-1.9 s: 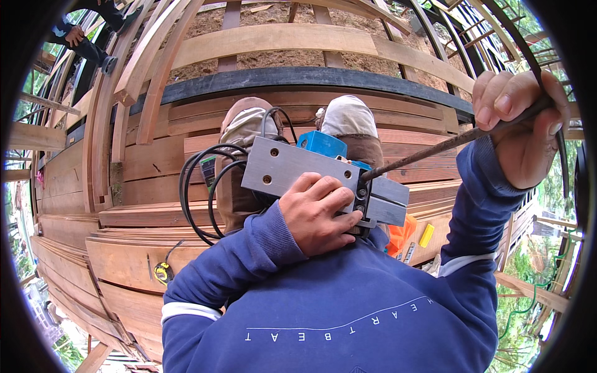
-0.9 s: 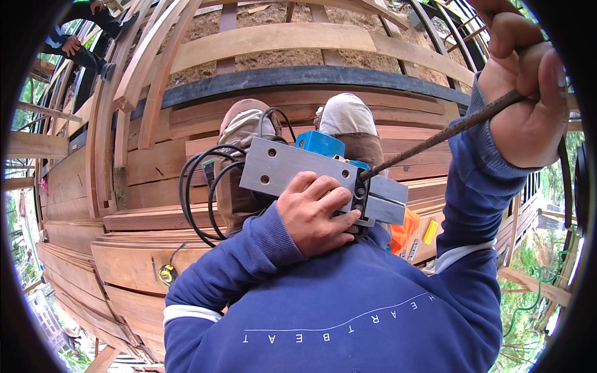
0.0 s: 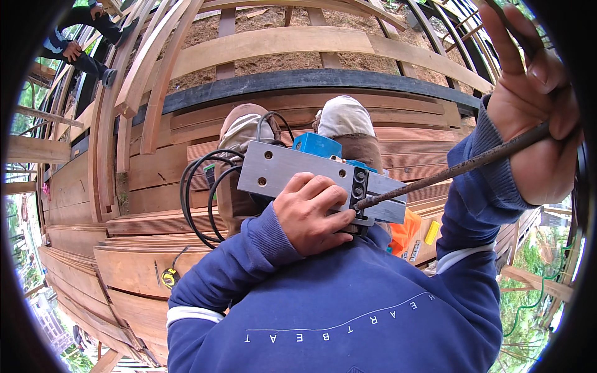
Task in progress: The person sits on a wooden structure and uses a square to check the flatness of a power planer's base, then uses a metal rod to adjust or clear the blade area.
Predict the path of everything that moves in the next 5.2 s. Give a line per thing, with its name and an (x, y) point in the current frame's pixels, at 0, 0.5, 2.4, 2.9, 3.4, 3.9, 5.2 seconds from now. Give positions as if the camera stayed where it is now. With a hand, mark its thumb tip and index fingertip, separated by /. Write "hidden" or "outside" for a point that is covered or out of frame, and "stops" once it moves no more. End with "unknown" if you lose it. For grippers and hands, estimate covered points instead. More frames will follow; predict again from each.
blue and silver power planer with coiled cord: (319, 181) (322, 178) (321, 193) (322, 195) (328, 173) (324, 174) (320, 173)
long metal T-handle socket wrench: (464, 167) (468, 169) hidden hidden hidden (470, 141) (433, 129)
left hand: (346, 238)/(352, 216) (347, 239)/(352, 217) (238, 171)/(246, 157) (238, 171)/(246, 159) (279, 196)/(276, 168) (338, 231)/(350, 203) (342, 230)/(351, 211)

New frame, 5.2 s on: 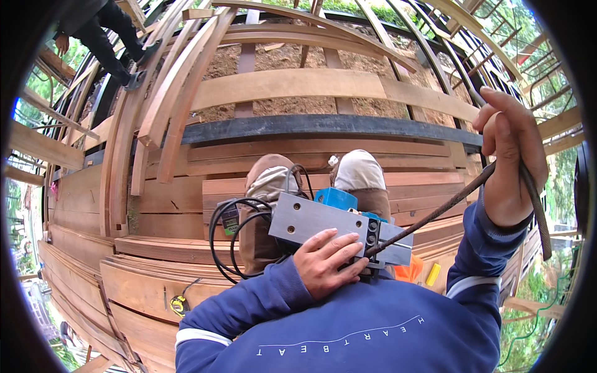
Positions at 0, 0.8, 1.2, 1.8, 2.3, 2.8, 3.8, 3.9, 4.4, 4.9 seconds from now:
long metal T-handle socket wrench: (440, 210) (453, 191) (463, 203) (455, 202) (453, 201) (457, 206) (446, 193) (444, 197) (464, 222) (451, 218)
right hand: (504, 117)/(483, 93) (523, 96)/(512, 78) (544, 140)/(535, 114) (535, 146)/(527, 118) (536, 151)/(527, 121) (545, 173)/(536, 139) (516, 149)/(503, 127) (515, 145)/(500, 122) (564, 183)/(555, 184) (548, 195)/(545, 176)

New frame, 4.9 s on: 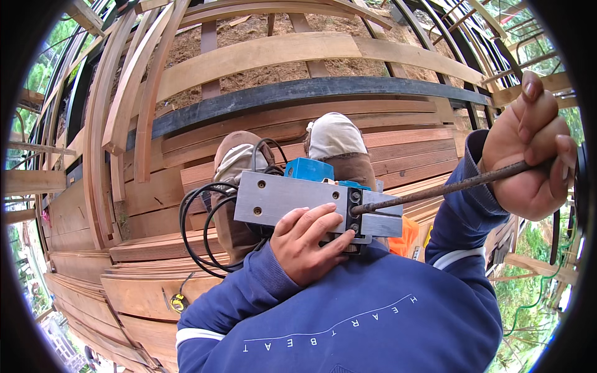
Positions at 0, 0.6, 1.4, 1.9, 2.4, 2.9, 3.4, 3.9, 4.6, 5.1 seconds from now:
long metal T-handle socket wrench: (448, 188) (448, 175) (452, 207) (451, 207) (451, 206) (434, 216) (428, 210) (441, 213) (450, 216) (449, 188)
right hand: (563, 166)/(564, 144) (535, 109)/(523, 80) (573, 170)/(573, 148) (567, 167)/(569, 159) (563, 204)/(555, 204) (544, 175)/(545, 165) (536, 126)/(532, 110) (548, 154)/(541, 132) (565, 179)/(563, 159) (569, 175)/(568, 159)

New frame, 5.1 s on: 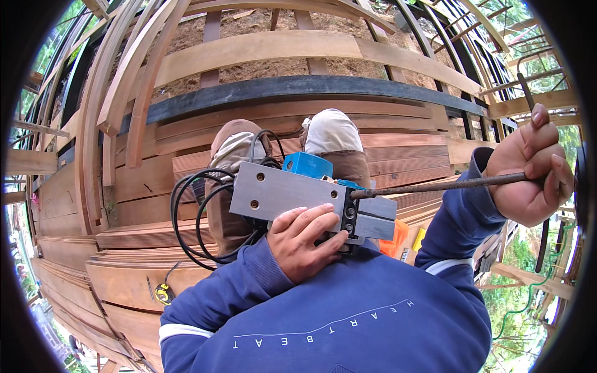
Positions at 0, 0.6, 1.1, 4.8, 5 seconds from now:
long metal T-handle socket wrench: (443, 186) (441, 169) (435, 156) (439, 192) (436, 203)
right hand: (560, 179)/(560, 162) (548, 152)/(543, 160) (536, 136)/(530, 143) (557, 193)/(552, 179) (550, 196)/(542, 200)

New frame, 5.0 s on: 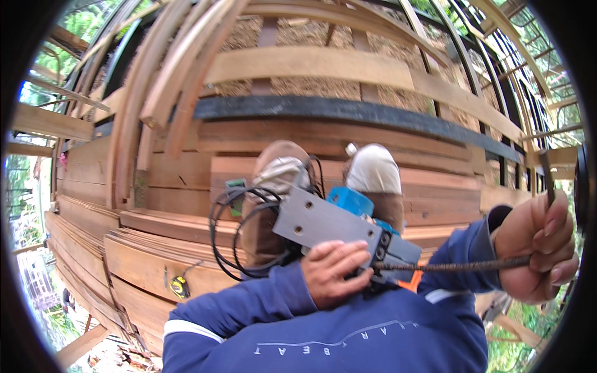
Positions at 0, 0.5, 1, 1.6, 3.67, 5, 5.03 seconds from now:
blue and silver power planer with coiled cord: (343, 232) (355, 228) (412, 258) (372, 242) (319, 232) stops
long metal T-handle socket wrench: (457, 267) (492, 281) (428, 304) (382, 304) hidden hidden hidden
small thin metal drill bit: (165, 278) hidden hidden hidden (167, 261) (206, 92) (211, 88)
left hand: (354, 283)/(367, 272) (347, 285)/(367, 264) (310, 259)/(329, 196) (247, 211)/(241, 181) (173, 256)/(170, 255) (64, 85)/(76, 79) (53, 80)/(63, 77)

